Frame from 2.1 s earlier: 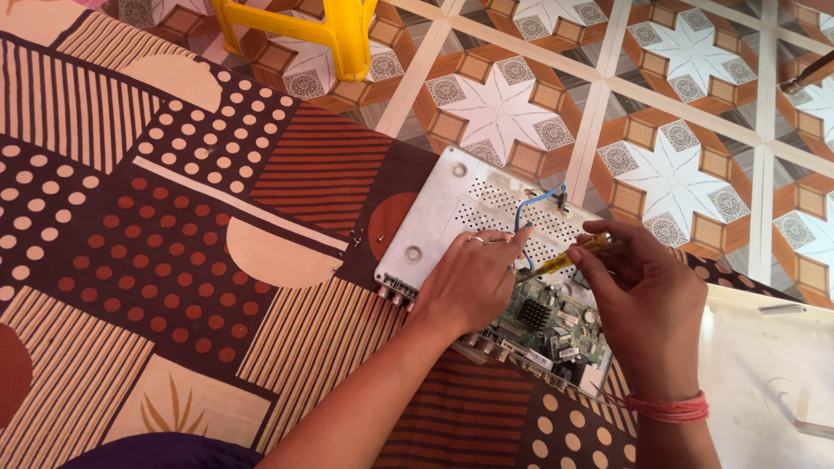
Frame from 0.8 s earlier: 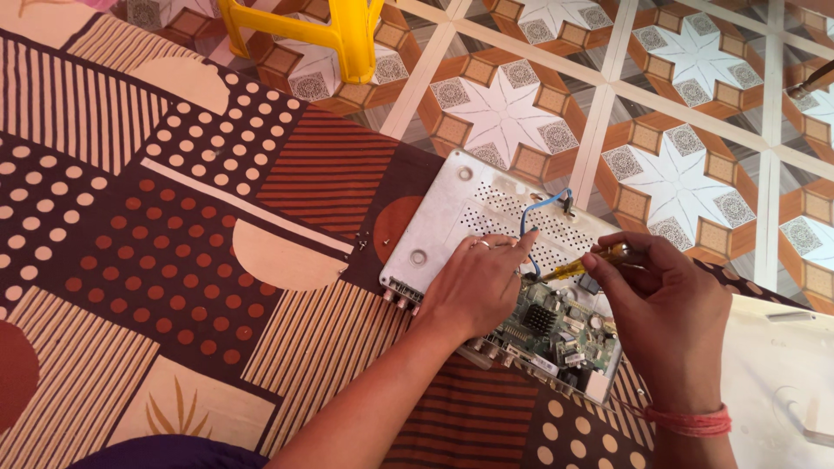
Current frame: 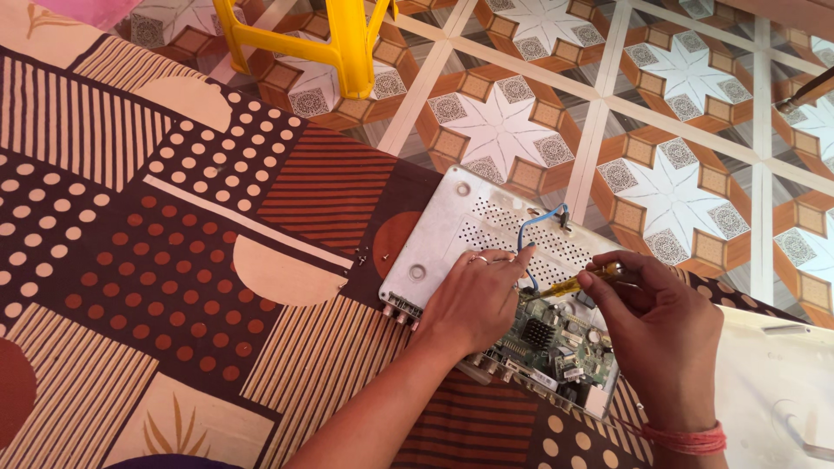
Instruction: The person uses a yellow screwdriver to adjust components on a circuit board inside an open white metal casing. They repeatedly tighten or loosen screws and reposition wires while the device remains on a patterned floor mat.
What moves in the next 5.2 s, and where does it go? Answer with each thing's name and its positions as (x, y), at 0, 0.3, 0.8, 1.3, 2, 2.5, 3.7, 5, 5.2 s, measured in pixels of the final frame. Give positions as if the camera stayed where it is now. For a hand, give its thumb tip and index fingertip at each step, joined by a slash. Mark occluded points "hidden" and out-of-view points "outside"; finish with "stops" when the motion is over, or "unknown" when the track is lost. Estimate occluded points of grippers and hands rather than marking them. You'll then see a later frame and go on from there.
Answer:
right hand: (588, 278)/(598, 261) (585, 276)/(596, 259) (569, 281)/(578, 263) (574, 279)/(582, 260) (590, 282)/(599, 264) (601, 279)/(611, 259) (596, 290)/(605, 271) (582, 279)/(583, 269) (573, 285)/(578, 277)

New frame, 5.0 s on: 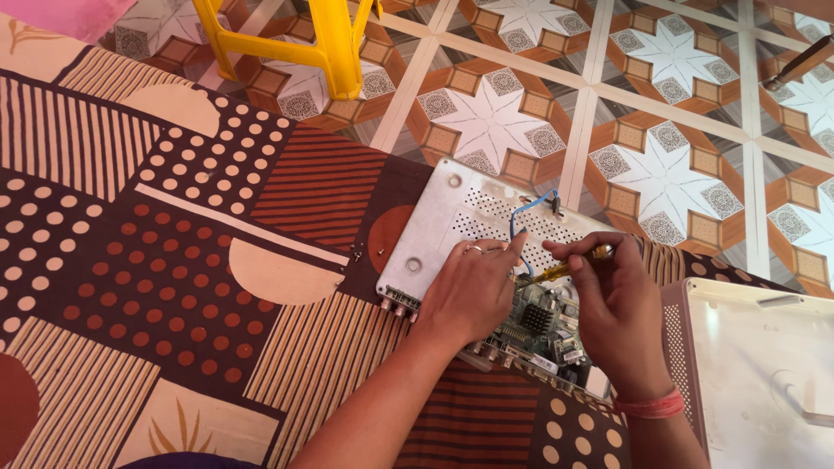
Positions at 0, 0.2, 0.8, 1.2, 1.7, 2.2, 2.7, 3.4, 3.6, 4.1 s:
yellow screwdriver: (566, 268) (560, 266) (561, 265) (565, 270) (569, 259) (573, 270) (557, 274) (550, 300) (554, 294) (581, 284)
left hand: (505, 276)/(518, 235) (505, 276)/(519, 233) (507, 279)/(520, 233) (509, 280)/(520, 234) (505, 285)/(519, 235) (504, 289)/(518, 240) (500, 301)/(513, 249) (494, 299)/(504, 239) (490, 283)/(508, 229) (503, 294)/(520, 237)
right hand: (575, 256)/(575, 247) (567, 263)/(572, 255) (620, 233)/(569, 257) (606, 240)/(587, 275) (597, 216)/(584, 213) (613, 225)/(596, 266) (599, 220)/(583, 261) (602, 285)/(574, 312) (620, 283)/(583, 289) (597, 267)/(603, 264)

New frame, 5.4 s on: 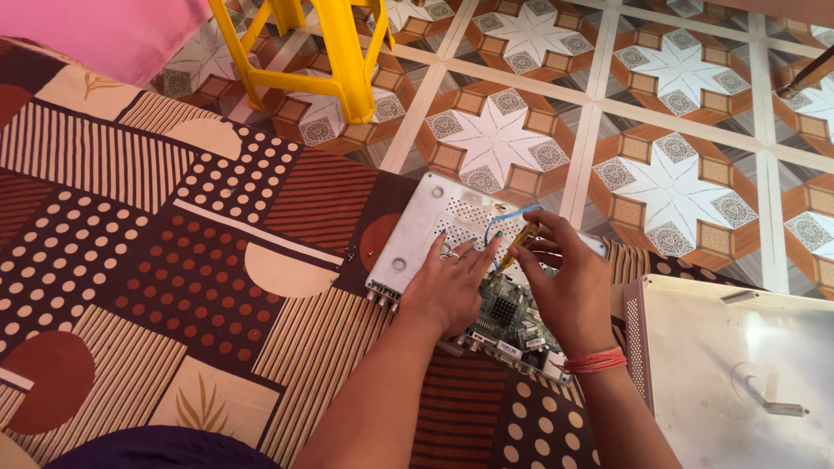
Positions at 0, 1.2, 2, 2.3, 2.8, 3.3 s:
yellow screwdriver: (516, 248) (523, 262) (522, 263) (520, 265) (518, 261) (514, 251)
right hand: (513, 248)/(529, 214) (522, 256)/(550, 242) (522, 258)/(548, 244) (521, 258)/(547, 244) (528, 253)/(534, 233) (513, 249)/(519, 220)

